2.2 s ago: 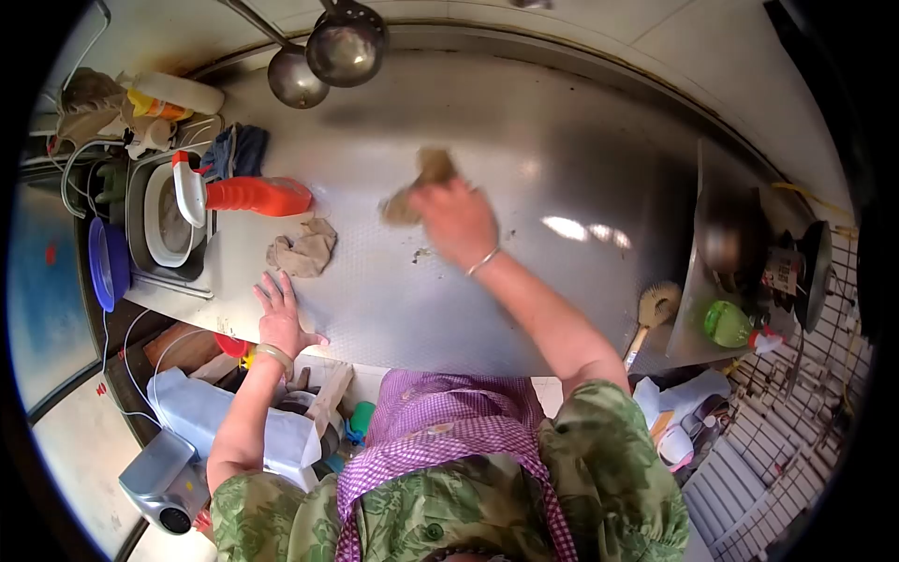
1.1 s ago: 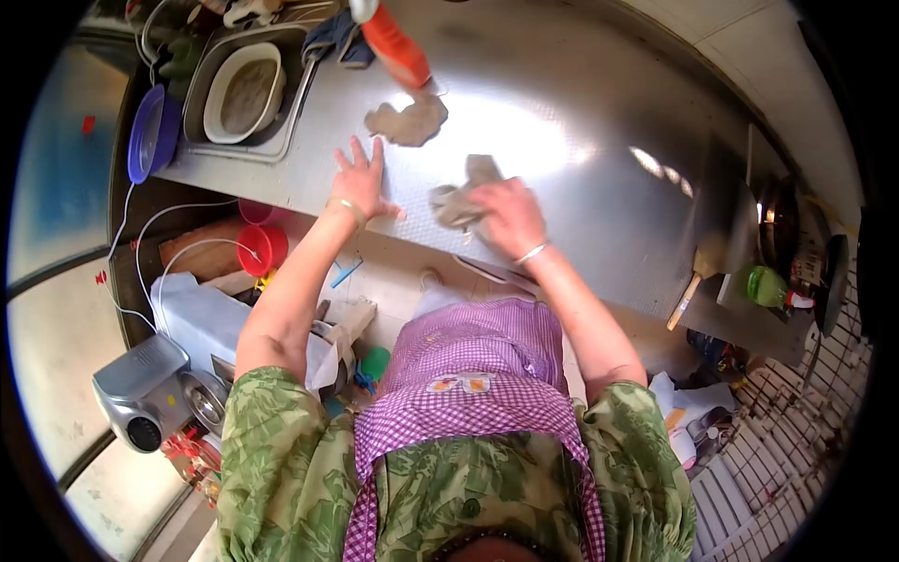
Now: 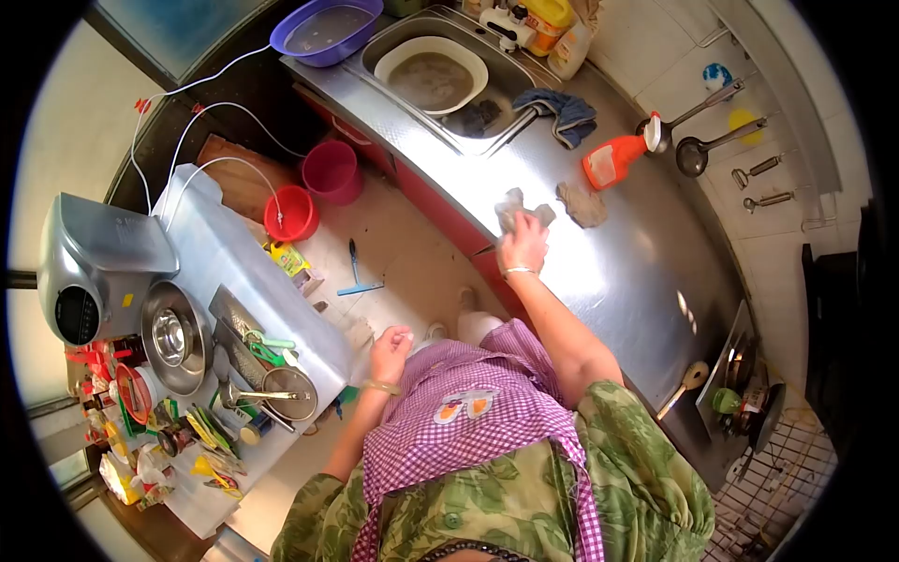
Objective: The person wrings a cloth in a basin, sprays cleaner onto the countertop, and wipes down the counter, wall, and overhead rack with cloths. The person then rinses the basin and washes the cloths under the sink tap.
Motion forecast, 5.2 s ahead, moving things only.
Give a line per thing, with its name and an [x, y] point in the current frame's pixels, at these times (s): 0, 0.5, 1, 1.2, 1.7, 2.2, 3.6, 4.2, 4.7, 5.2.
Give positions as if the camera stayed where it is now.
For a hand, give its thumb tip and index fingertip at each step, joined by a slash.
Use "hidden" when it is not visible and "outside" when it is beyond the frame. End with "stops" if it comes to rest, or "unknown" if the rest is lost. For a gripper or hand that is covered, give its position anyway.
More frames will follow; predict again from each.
large beige cleaning cloth: [520, 215] [504, 165] [506, 123] [497, 94] [443, 30] [479, 28] [439, 44] [444, 64] [435, 49] [430, 79]
left hand: [411, 336]/[407, 330] [387, 271]/[385, 263] [518, 105]/[502, 99] [488, 79]/[480, 75] [411, 41]/[407, 30] [425, 56]/[433, 49] [430, 26]/[429, 9] [424, 60]/[433, 44] [434, 41]/[440, 37] [419, 64]/[411, 59]
right hand: [508, 234]/[511, 211] [518, 166]/[517, 147] [522, 125]/[511, 118] [520, 98]/[516, 95] [494, 25]/[491, 25] outside [453, 73]/[459, 67] [455, 83]/[466, 70] [425, 74]/[448, 56] [445, 93]/[456, 99]

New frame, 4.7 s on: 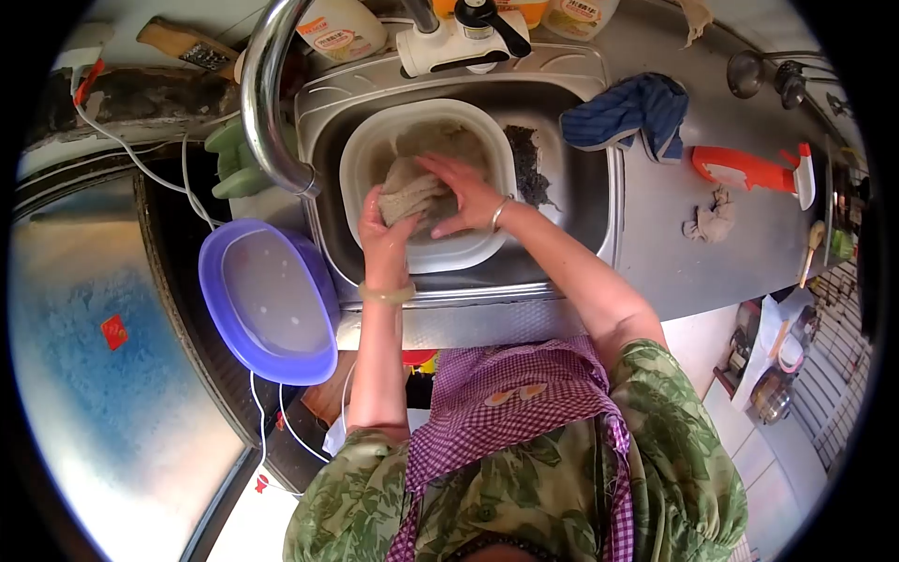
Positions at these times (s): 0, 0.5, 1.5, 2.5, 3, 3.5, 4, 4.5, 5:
large beige cleaning cloth: [412, 194] [418, 181] [416, 176] [418, 193] [434, 241] [476, 297] [501, 267] [498, 280] [504, 313]
left hand: [414, 211]/[401, 181] [395, 197]/[370, 189] [382, 181]/[388, 180] [389, 182]/[421, 183] [417, 225]/[434, 213] [443, 309]/[490, 251] [527, 274]/[527, 250] [516, 298]/[519, 266] [539, 325]/[543, 296]
right hand: [437, 225]/[424, 163] [448, 173]/[459, 156] [434, 169]/[449, 155] [408, 206]/[409, 185] [396, 194]/[408, 183] [451, 242]/[429, 214] [448, 205]/[439, 184] [485, 210]/[458, 165] [431, 270]/[420, 221]

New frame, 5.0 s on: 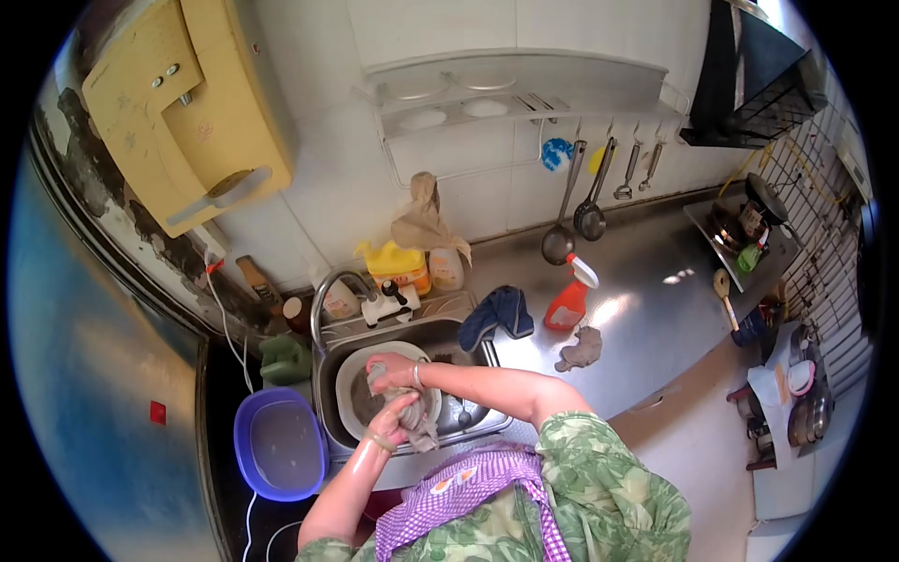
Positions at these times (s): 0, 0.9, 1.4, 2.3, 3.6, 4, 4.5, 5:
large beige cleaning cloth: [407, 407] [379, 386] [378, 392] [383, 382] [393, 392] [408, 398] [416, 406] [426, 410]
left hand: [415, 396]/[419, 390] [353, 380]/[389, 371] [387, 387]/[397, 387] [391, 378]/[380, 372] [384, 395]/[414, 381] [382, 402]/[429, 387] [419, 401]/[426, 397] [433, 402]/[429, 398]
right hand: [372, 390]/[369, 373] [368, 337]/[347, 342] [339, 360]/[355, 367] [395, 366]/[391, 375] [411, 358]/[386, 363] [407, 361]/[388, 363] [379, 375]/[377, 376] [392, 379]/[396, 383]

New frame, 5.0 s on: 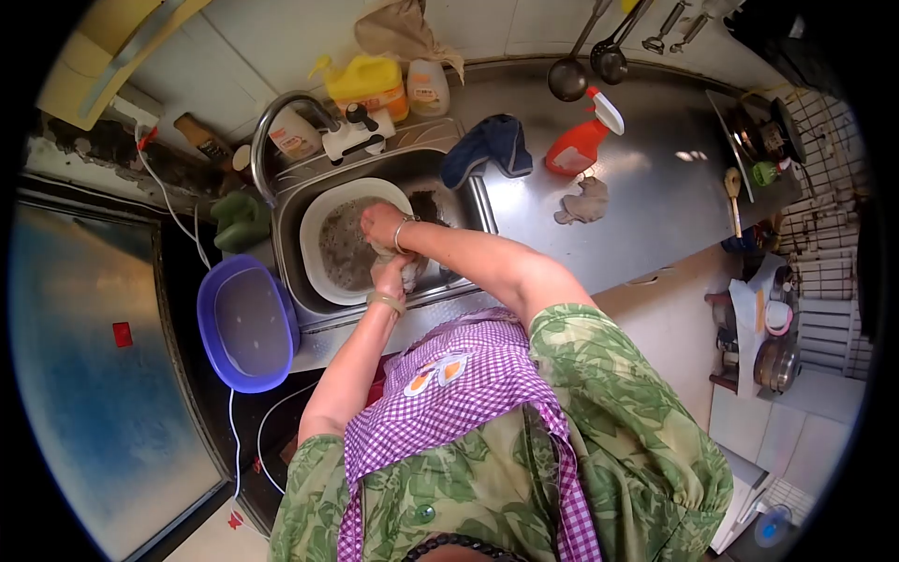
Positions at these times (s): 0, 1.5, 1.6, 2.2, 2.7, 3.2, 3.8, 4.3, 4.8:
large beige cleaning cloth: [403, 263] [484, 240] [499, 239] [537, 201] [582, 178] [563, 165] [591, 184] [597, 197] [605, 165]
orange spray bottle: [579, 145] [588, 135] [594, 136] [693, 166] stops
left hand: [411, 253]/[406, 247] [499, 250]/[475, 236] [516, 247]/[490, 233] [560, 208]/[523, 202] [606, 167]/[576, 166] [521, 181]/[494, 179] [587, 213]/[575, 209] [587, 173]/[584, 178] [591, 177]/[577, 169]
right hand: [362, 226]/[367, 231] [590, 132]/[588, 123] [594, 132]/[596, 123] [700, 153]/[708, 148] [582, 185]/[573, 165] [623, 152]/[616, 150] [589, 191]/[577, 201] [606, 180]/[593, 169] [611, 204]/[610, 190]

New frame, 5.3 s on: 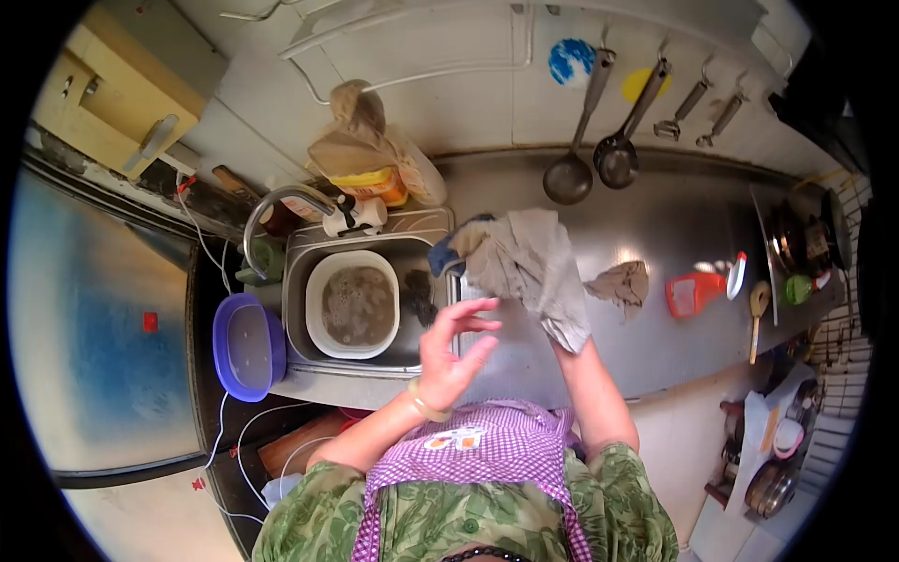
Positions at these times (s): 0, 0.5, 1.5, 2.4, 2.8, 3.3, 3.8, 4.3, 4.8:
large beige cleaning cloth: [531, 267] [429, 44] [481, 32] [500, 59] [549, 103] [500, 144] [509, 159] [531, 164] [487, 176]
left hand: [498, 341]/[493, 320] [395, 355]/[397, 352] [403, 338]/[405, 335] [398, 343]/[400, 340] [389, 358]/[392, 355] [400, 359]/[403, 357] [410, 354]/[413, 352] [420, 338]/[422, 334] [434, 340]/[436, 336]
right hand: [517, 255]/[519, 219] [392, 64]/[388, 54] [458, 57]/[460, 47] [494, 55]/[497, 49] [507, 93]/[515, 88] [486, 139]/[500, 138] [490, 168]/[492, 166] [521, 172]/[520, 171] [456, 192]/[460, 191]

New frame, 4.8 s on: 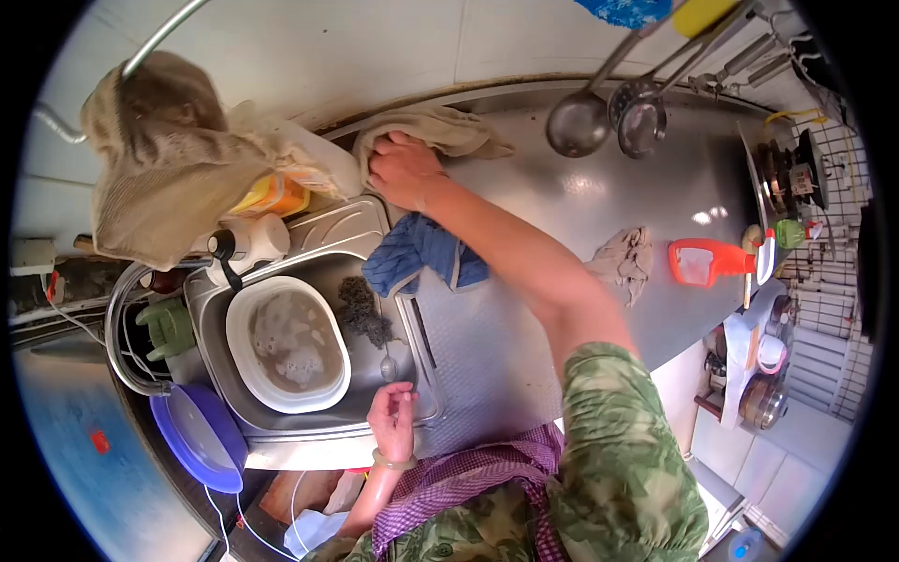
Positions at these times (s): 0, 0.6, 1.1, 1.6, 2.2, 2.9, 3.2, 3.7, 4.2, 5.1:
large beige cleaning cloth: [426, 140] [455, 144] [554, 171] [572, 178] [602, 122] [668, 20] outside [749, 52] [768, 31] [771, 49]
blue cloth: [423, 254] [423, 254] [423, 254] [417, 201] [426, 190] [422, 188] [423, 186] [426, 188] [422, 188] hidden
left hand: [407, 394]/[407, 388] [394, 404]/[390, 394] [434, 284]/[401, 237] [437, 219]/[390, 185] [481, 221]/[432, 185] [473, 209]/[433, 186] stops
right hand: [381, 175]/[386, 171] [413, 149]/[419, 148] [506, 159]/[517, 158] [543, 198]/[546, 181] [564, 159]/[564, 151] [628, 14]/[625, 3] outside [733, 17]/[754, 24] unknown

